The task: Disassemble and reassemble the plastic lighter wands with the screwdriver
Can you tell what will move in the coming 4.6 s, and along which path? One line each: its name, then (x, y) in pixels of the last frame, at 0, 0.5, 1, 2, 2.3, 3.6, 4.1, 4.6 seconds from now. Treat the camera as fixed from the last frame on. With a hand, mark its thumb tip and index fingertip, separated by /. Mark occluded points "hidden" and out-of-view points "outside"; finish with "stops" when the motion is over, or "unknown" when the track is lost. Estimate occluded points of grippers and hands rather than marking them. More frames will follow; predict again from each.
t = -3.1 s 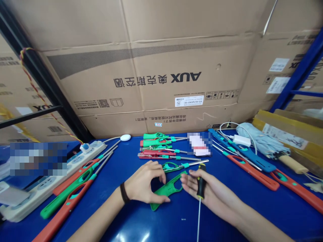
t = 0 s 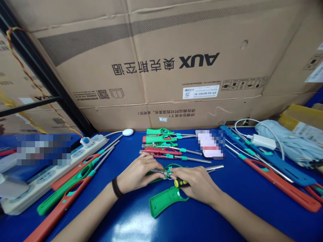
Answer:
black and yellow screwdriver: (187, 183) (186, 184) (185, 182) (195, 171) (196, 173) (197, 172) (195, 173) (194, 175)
left hand: (163, 176)/(164, 173) (150, 164)/(150, 162) (157, 177)/(155, 174) (163, 178)/(163, 167) (168, 177)/(171, 169) (169, 174)/(173, 166) (169, 174)/(172, 168) (169, 174)/(171, 169)
right hand: (180, 181)/(173, 181) (179, 183)/(172, 181) (175, 180)/(169, 176) (182, 169)/(178, 166) (180, 175)/(182, 172) (186, 173)/(182, 172) (184, 174)/(180, 173) (181, 174)/(178, 174)

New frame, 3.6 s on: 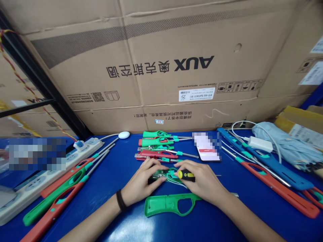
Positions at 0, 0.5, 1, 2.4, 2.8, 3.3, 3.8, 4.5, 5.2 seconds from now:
black and yellow screwdriver: (193, 176) (191, 177) (190, 180) (193, 174) (194, 176) (193, 182) (193, 182) (191, 184) (195, 181)
green lighter body with metal wand: (169, 175) (167, 175) (166, 176) (169, 179) (168, 180) (167, 182) (167, 181) (165, 183) (167, 181)
left hand: (164, 178)/(169, 170) (164, 179)/(168, 173) (164, 178)/(166, 174) (164, 176)/(167, 172) (163, 179)/(167, 174) (162, 180)/(164, 177) (161, 180)/(165, 175) (162, 187)/(164, 179) (164, 218)/(166, 203)
right hand: (182, 178)/(177, 176) (179, 179)/(176, 178) (176, 179)/(174, 179) (183, 172)/(179, 170) (182, 173)/(179, 173) (180, 178)/(177, 178) (179, 178)/(176, 178) (177, 181)/(175, 180) (180, 184)/(179, 181)

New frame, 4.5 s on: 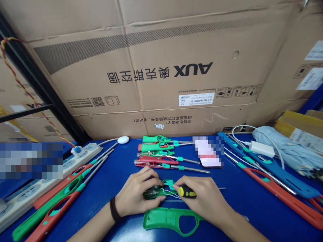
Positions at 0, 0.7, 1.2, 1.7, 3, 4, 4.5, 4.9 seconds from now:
black and yellow screwdriver: (193, 192) (198, 189) (207, 181) (193, 188) (204, 177) (208, 182) (211, 201) (213, 205)
green lighter casing half: (172, 220) (175, 222) (161, 185) (142, 167) (161, 186) (157, 173) (153, 173) (153, 173)
green lighter body with metal wand: (166, 191) (168, 189) (161, 194) (158, 191) (161, 191) (162, 177) (158, 177) (158, 177)
red lighter wand: (57, 210) (57, 210) (57, 210) (57, 210) (57, 210) (57, 210) (49, 209) (73, 227)
left hand: (163, 196)/(165, 187) (166, 231)/(167, 214) (151, 176)/(145, 189) (135, 162)/(137, 178) (158, 195)/(156, 181) (154, 180)/(157, 164) (88, 192)/(78, 181) unknown
right hand: (179, 189)/(176, 188) (181, 192)/(180, 189) (187, 183)/(190, 183) (186, 190)/(171, 189) (186, 169)/(182, 168) (196, 178)/(191, 176) (194, 198)/(186, 200) (195, 203)/(188, 206)

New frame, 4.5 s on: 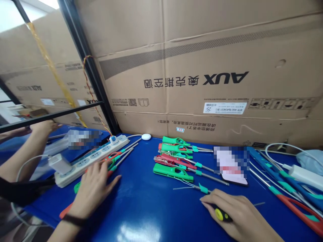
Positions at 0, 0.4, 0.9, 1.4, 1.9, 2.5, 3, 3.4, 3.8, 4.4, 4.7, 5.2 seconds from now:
black and yellow screwdriver: (230, 214) (232, 218) (253, 216) outside (236, 176) (204, 199) (205, 203) (190, 189) (191, 191) (206, 198) (194, 180) (175, 187)
red lighter wand: (99, 176) (116, 192) (155, 231) (209, 228) (216, 219) (210, 222) (216, 232) (217, 226) (218, 227) (214, 209) (209, 206) (204, 191)
right hand: (211, 205)/(202, 205) (212, 210)/(204, 210) (228, 195)/(225, 194) (306, 176)/(314, 177) (228, 174)/(230, 161) (211, 191)/(208, 181) (213, 209)/(210, 188) (198, 173)/(184, 178) (198, 167)/(182, 194) (208, 161)/(209, 215) (213, 165)/(186, 166) (177, 199)/(178, 170)

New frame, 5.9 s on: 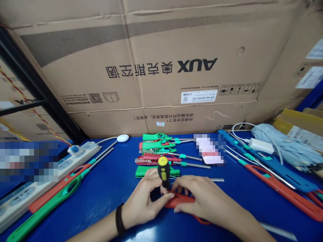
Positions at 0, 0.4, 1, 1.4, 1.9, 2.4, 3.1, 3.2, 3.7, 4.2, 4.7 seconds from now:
black and yellow screwdriver: (165, 176) (177, 185) (163, 180) (163, 175) (168, 181) (168, 186) (171, 180) (170, 182) (172, 175) (164, 183) (161, 184)
red lighter wand: (197, 207) (194, 189) (196, 187) (196, 196) (196, 199) (195, 212) (194, 208) (195, 209) (197, 205) stops
left hand: (171, 193)/(165, 199) (175, 196)/(175, 196) (172, 188)/(173, 189) (174, 190)/(168, 194) (168, 195)/(163, 201) (170, 210)/(173, 198) (173, 214)/(174, 196) (173, 215)/(174, 197) (172, 212)/(173, 198) (170, 211)/(171, 199) (170, 210)/(166, 206)
right hand: (174, 214)/(173, 196) (166, 199)/(161, 183) (192, 197)/(181, 188) (185, 202)/(176, 197) (179, 191)/(172, 164) (161, 199)/(164, 182) (169, 191)/(165, 170) (170, 194)/(169, 173) (173, 166)/(171, 169) (167, 169)/(159, 176) (164, 171)/(153, 181)

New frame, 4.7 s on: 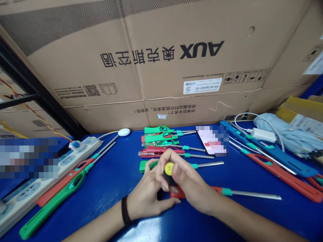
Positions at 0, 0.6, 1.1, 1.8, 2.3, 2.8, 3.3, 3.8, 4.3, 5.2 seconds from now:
black and yellow screwdriver: (170, 176) (178, 178) (175, 167) (180, 170) (183, 170) (180, 170) (182, 168) (181, 172) (183, 174) (179, 169)
left hand: (176, 199)/(172, 195) (179, 201)/(176, 195) (180, 202)/(176, 186) (178, 200)/(179, 186) (180, 200)/(178, 189) (178, 202)/(174, 192) (181, 202)/(179, 187) (179, 201)/(177, 189) stops
right hand: (173, 163)/(161, 173) (180, 142)/(170, 183) (182, 143)/(167, 167) (184, 170)/(171, 166) (193, 170)/(174, 171) (184, 166)/(178, 166) (191, 155)/(176, 163) (195, 159)/(177, 167) (200, 171)/(176, 171) (186, 162)/(172, 171)

